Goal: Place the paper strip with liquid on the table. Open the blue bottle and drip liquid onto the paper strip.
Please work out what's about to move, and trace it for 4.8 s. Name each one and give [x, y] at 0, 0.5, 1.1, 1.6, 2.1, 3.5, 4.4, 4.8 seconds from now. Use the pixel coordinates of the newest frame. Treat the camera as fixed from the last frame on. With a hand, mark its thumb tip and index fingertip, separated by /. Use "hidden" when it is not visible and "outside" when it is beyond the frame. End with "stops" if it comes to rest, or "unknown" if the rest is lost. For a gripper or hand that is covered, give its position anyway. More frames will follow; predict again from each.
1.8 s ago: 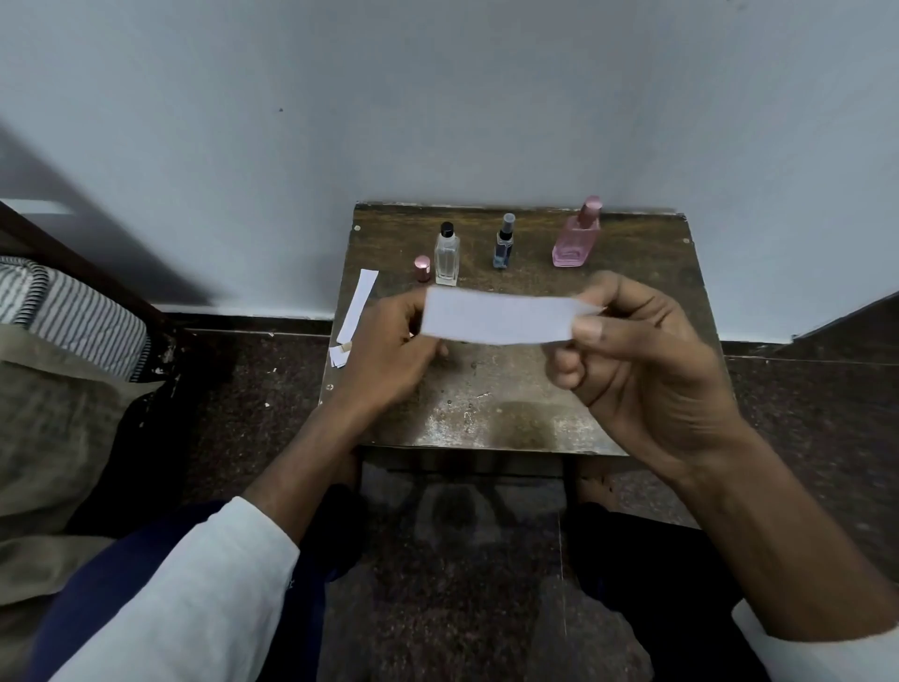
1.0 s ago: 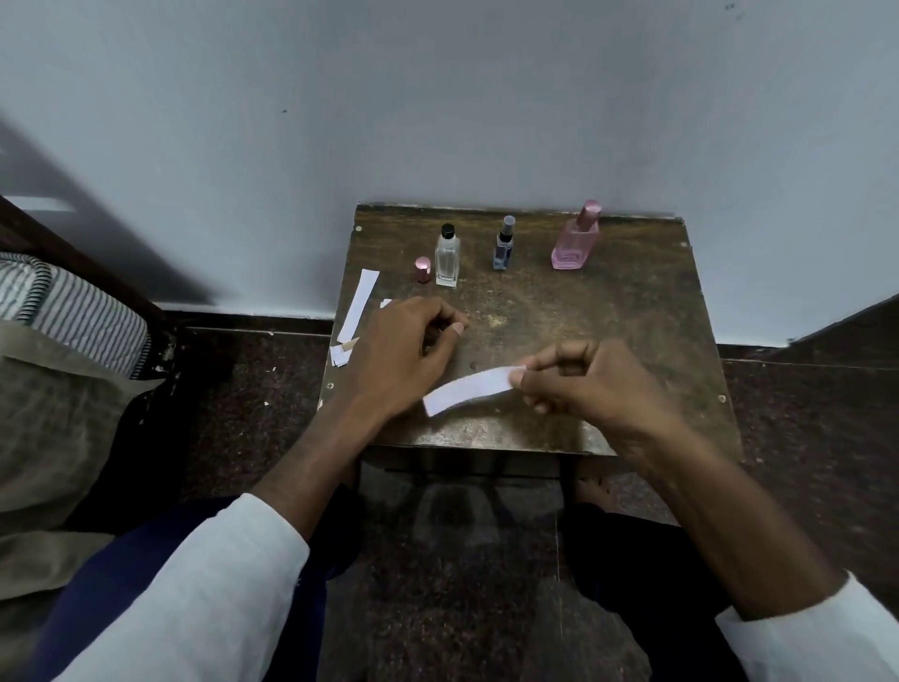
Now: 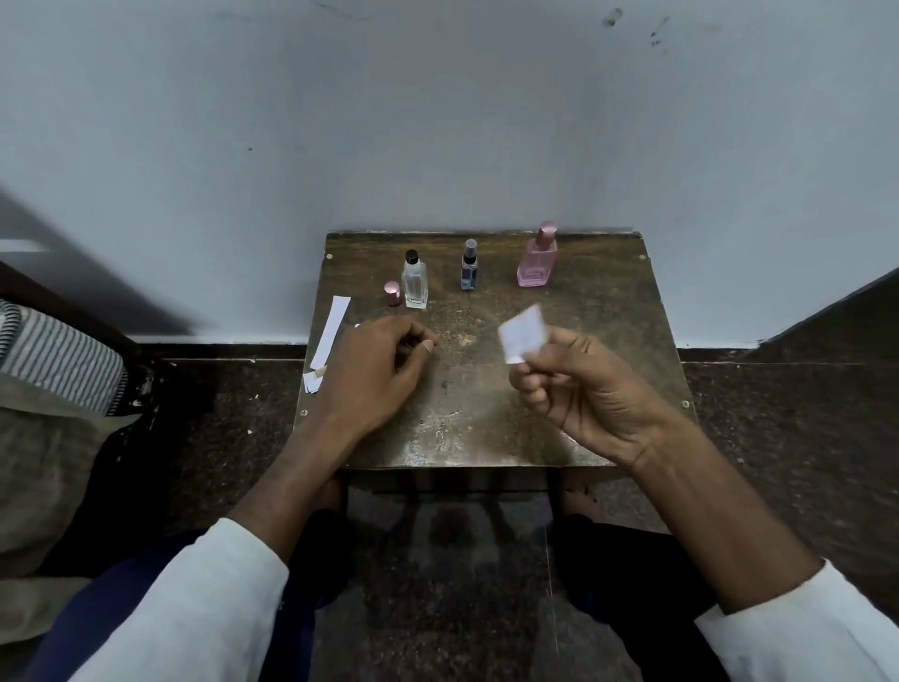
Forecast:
white paper strip: [523, 335] [481, 377] [448, 354] [417, 373] stops
shiny pink cap: [392, 293] [392, 293] [392, 293] [392, 293] [392, 290] [407, 258] [436, 252] [437, 252]
left hand: [428, 343]/[432, 341] [420, 346]/[425, 343] [439, 364]/[437, 370] [399, 328]/[389, 351] [398, 300]/[397, 264] [408, 269]/[399, 239] [416, 336]/[411, 332] [412, 332]/[410, 331]
right hand: [514, 361]/[515, 358] [514, 363]/[516, 363] [469, 313]/[468, 306] [427, 325]/[430, 320] [407, 288]/[427, 246] [408, 281]/[412, 263] [429, 278]/[436, 257] [431, 277]/[437, 256]

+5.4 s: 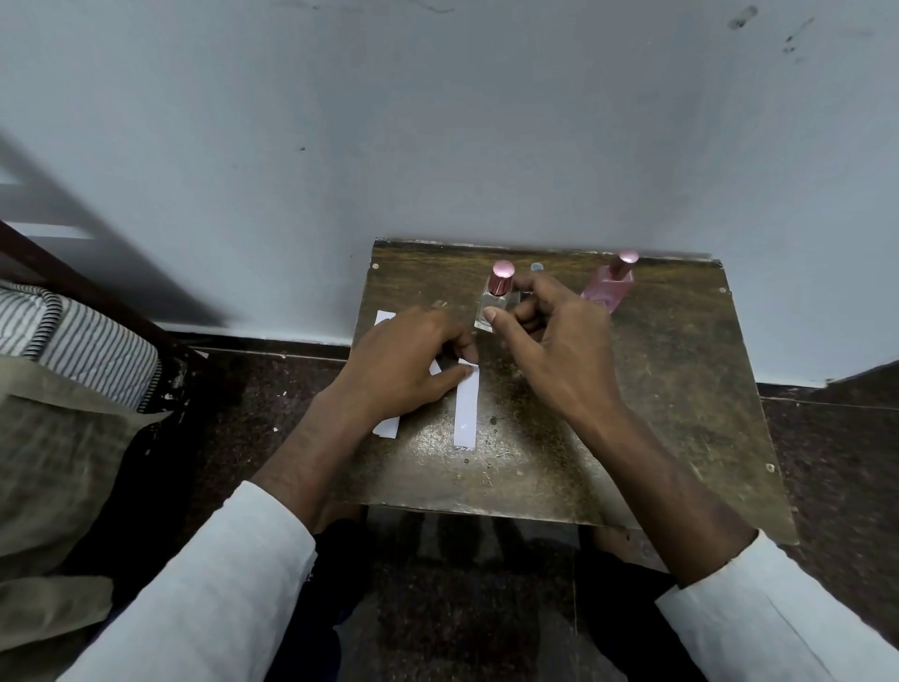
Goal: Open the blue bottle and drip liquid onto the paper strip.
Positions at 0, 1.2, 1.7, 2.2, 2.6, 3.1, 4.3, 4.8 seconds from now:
white paper strip: [466, 404] [464, 362] [456, 361] [454, 357] [454, 358] [454, 358] [460, 367] [460, 367]
shiny pink cap: [501, 277] [494, 270] [490, 270] [480, 272] [474, 274] [468, 279] stops
clear glass perfume bottle: [492, 308] [483, 302] [478, 301] [470, 303] [465, 303] stops
stack of white paper strips: [389, 422] [389, 422] [389, 422] [389, 422] [389, 422] [389, 422] [389, 422] [389, 440]
left hand: [471, 366]/[469, 358] [467, 326]/[462, 316] [463, 330]/[458, 310] [453, 322]/[447, 308] [453, 331]/[443, 311] [454, 332]/[443, 314] [427, 319]/[434, 308] [426, 412]/[399, 375]
right hand: [491, 307]/[501, 282] [485, 299]/[489, 281] [480, 296]/[484, 276] [472, 298]/[479, 277] [466, 301]/[474, 282] [465, 307]/[472, 287] [484, 326]/[492, 299] [491, 398]/[487, 402]

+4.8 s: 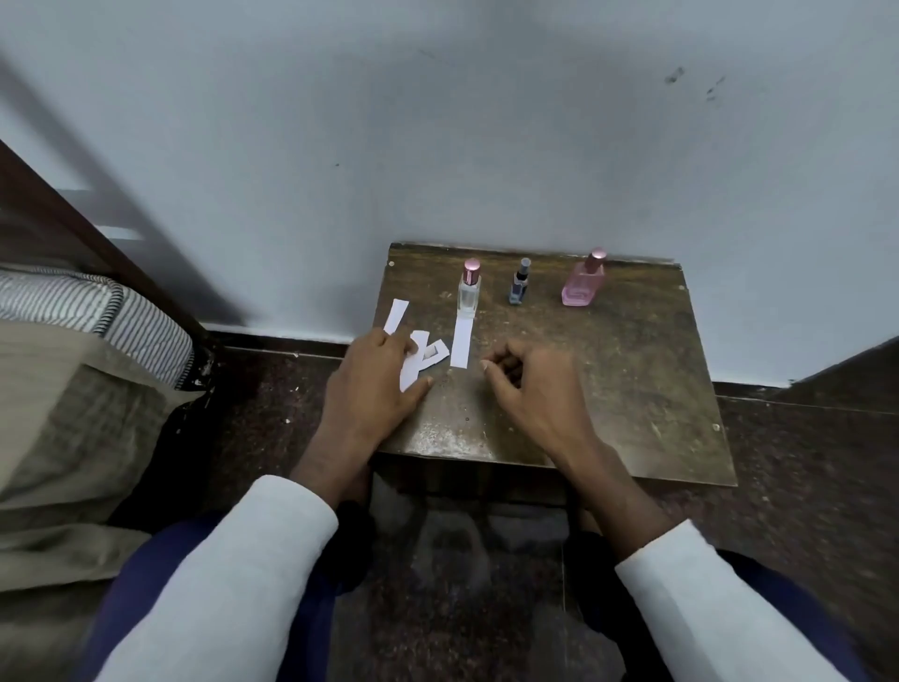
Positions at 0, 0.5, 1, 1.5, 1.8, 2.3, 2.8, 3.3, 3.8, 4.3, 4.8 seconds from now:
stack of white paper strips: [417, 360] [414, 362] [411, 369] [415, 364] [414, 376] [409, 384] [427, 360] [442, 360] [420, 373] [431, 360] [409, 372]
white paper strip: hidden hidden hidden hidden hidden [443, 349] [477, 356] [514, 346] [532, 337] [525, 355] [527, 359]
left hand: [434, 378]/[413, 349] [425, 376]/[393, 353] [420, 371]/[388, 342] [434, 369]/[404, 340] [425, 371]/[406, 344] [428, 352]/[429, 351] [450, 353]/[451, 360] [450, 358]/[445, 368] [429, 351]/[422, 353] [437, 328]/[422, 335] [521, 336]/[515, 334]
right hand: [488, 362]/[485, 365] [507, 382]/[505, 388] [502, 370]/[500, 374] [436, 346]/[430, 373] [424, 366]/[431, 361] [444, 368]/[426, 346] [451, 355]/[454, 349] [499, 330]/[495, 322] [511, 337]/[509, 322] [529, 330]/[521, 320] [525, 343]/[539, 326]

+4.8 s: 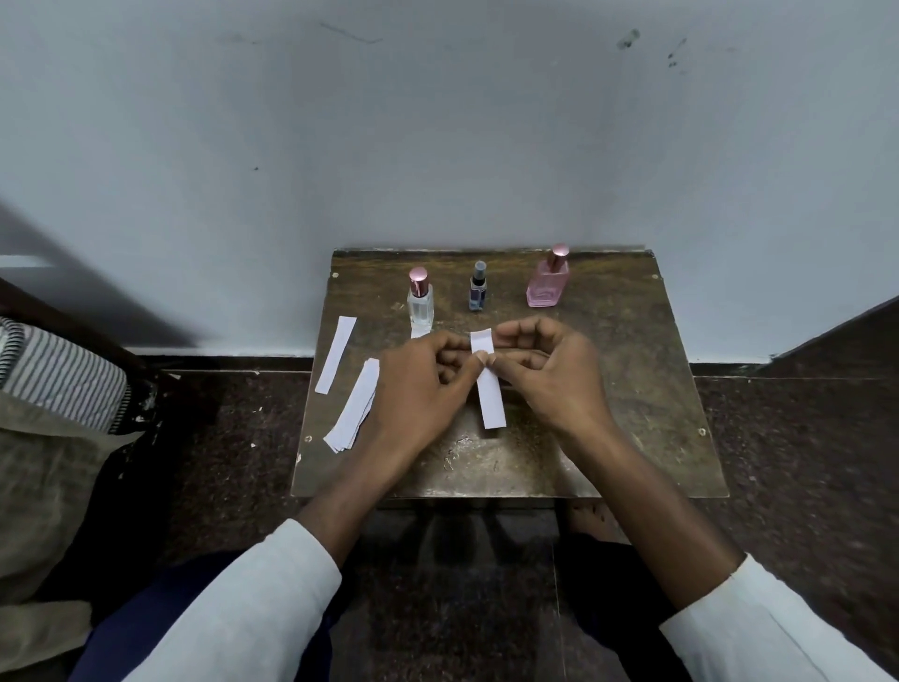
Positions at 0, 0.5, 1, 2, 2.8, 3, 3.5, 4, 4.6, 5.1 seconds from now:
white paper strip: [487, 381] [501, 403] stops
small blue spray bottle: [478, 291] [478, 291] [478, 291] [488, 325] [497, 378] [499, 369] [522, 340] [535, 341] [538, 333] [539, 353]
small clear plastic cap: [480, 267] [480, 267] [480, 267] [493, 298] [493, 336] [492, 325] [506, 319] [504, 321] [497, 306] [468, 337]
left hand: [480, 352]/[474, 349] [480, 358]/[473, 364] [477, 355]/[473, 350] [464, 332]/[462, 320] [485, 337]/[490, 332] [486, 324]/[486, 319] [498, 321]/[496, 311] [499, 323]/[500, 308] [488, 308]/[486, 301] [470, 336]/[470, 322]
right hand: [486, 359]/[500, 338] [498, 374]/[514, 361] [490, 316]/[502, 283] [488, 330]/[493, 320] [493, 361]/[486, 353] [493, 347]/[487, 344] [514, 337]/[511, 321] [517, 339]/[516, 323] [536, 331]/[534, 317] [538, 331]/[536, 322]

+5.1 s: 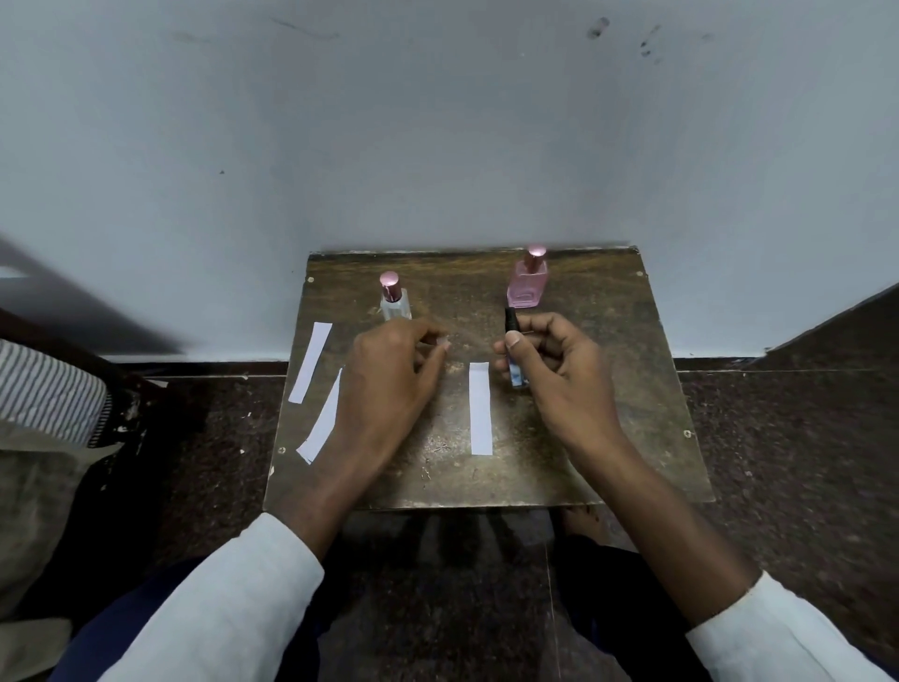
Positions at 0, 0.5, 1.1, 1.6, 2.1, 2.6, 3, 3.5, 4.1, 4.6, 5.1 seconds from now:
white paper strip: [480, 408] [480, 408] [499, 432] [487, 572] [486, 644] [504, 608] [503, 623] [498, 625] [506, 626] [470, 580] [470, 577]
small blue spray bottle: [515, 357] [522, 360] [543, 395] [560, 611] outside outside outside outside outside outside outside
small clear plastic cap: [442, 342] hidden hidden [434, 358] stops
left hand: [445, 340]/[445, 326] [464, 355]/[455, 333] [487, 385]/[475, 386] [464, 519]/[466, 515] [453, 587]/[456, 576] [474, 548]/[471, 540] [476, 562]/[470, 547] [477, 567]/[472, 551] [490, 578]/[484, 562] [441, 544]/[440, 528] [440, 546]/[438, 527]
right hand: [514, 335]/[511, 325] [524, 336]/[515, 332] [532, 366]/[518, 347] [551, 557]/[514, 524] outside/[576, 677] [566, 648]/[548, 627] [579, 673]/[559, 642] [583, 656]/[570, 636] [590, 647]/[579, 604] outside/[590, 663] outside/[601, 667]

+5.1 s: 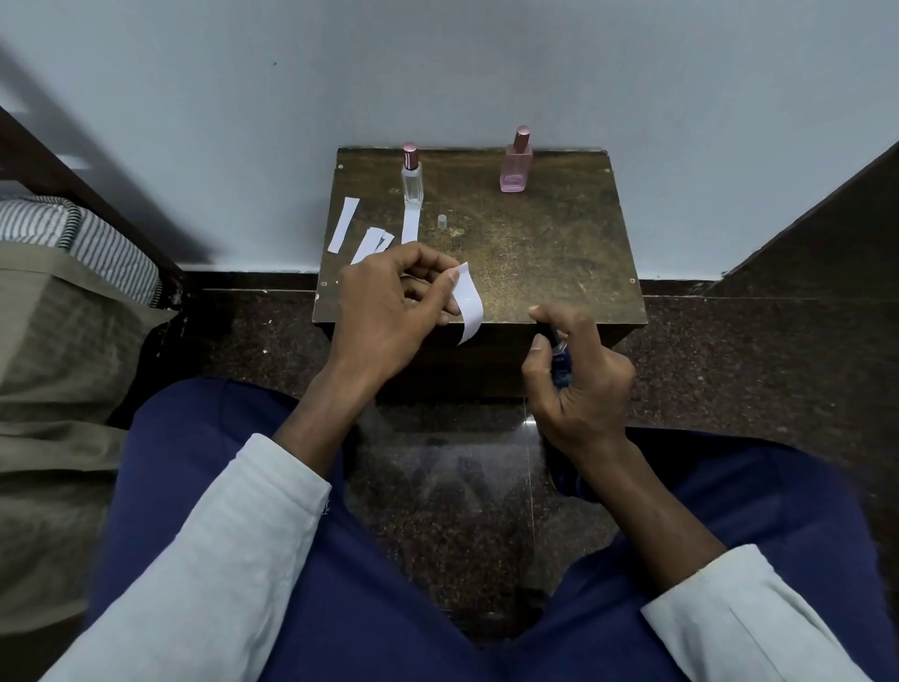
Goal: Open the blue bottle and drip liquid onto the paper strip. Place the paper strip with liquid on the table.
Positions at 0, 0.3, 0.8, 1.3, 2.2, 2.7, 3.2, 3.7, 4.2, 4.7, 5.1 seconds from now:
white paper strip: [469, 302] [471, 297] [466, 311] [468, 304] [469, 300] [471, 298] [479, 331] [493, 347] [518, 416] [516, 405] [497, 381]
small blue spray bottle: [558, 361] [558, 357] [545, 318] [512, 263] [457, 175] stops
left hand: [451, 271]/[449, 267] [452, 272]/[451, 268] [449, 270]/[447, 271] [457, 269]/[459, 271] [462, 273]/[464, 275] [464, 277]/[467, 276] [479, 313]/[473, 296] [413, 352]/[449, 380] [436, 373]/[443, 390] [432, 333]/[451, 363] [426, 324]/[450, 356]
right hand: [544, 331]/[544, 311] [546, 330]/[547, 304] [525, 304]/[533, 296] [515, 245]/[509, 240] [466, 163]/[464, 164] [479, 170]/[475, 167] [478, 318]/[476, 315] [528, 343]/[522, 334] [537, 401]/[542, 408] [527, 389]/[530, 392] [509, 378]/[515, 378]

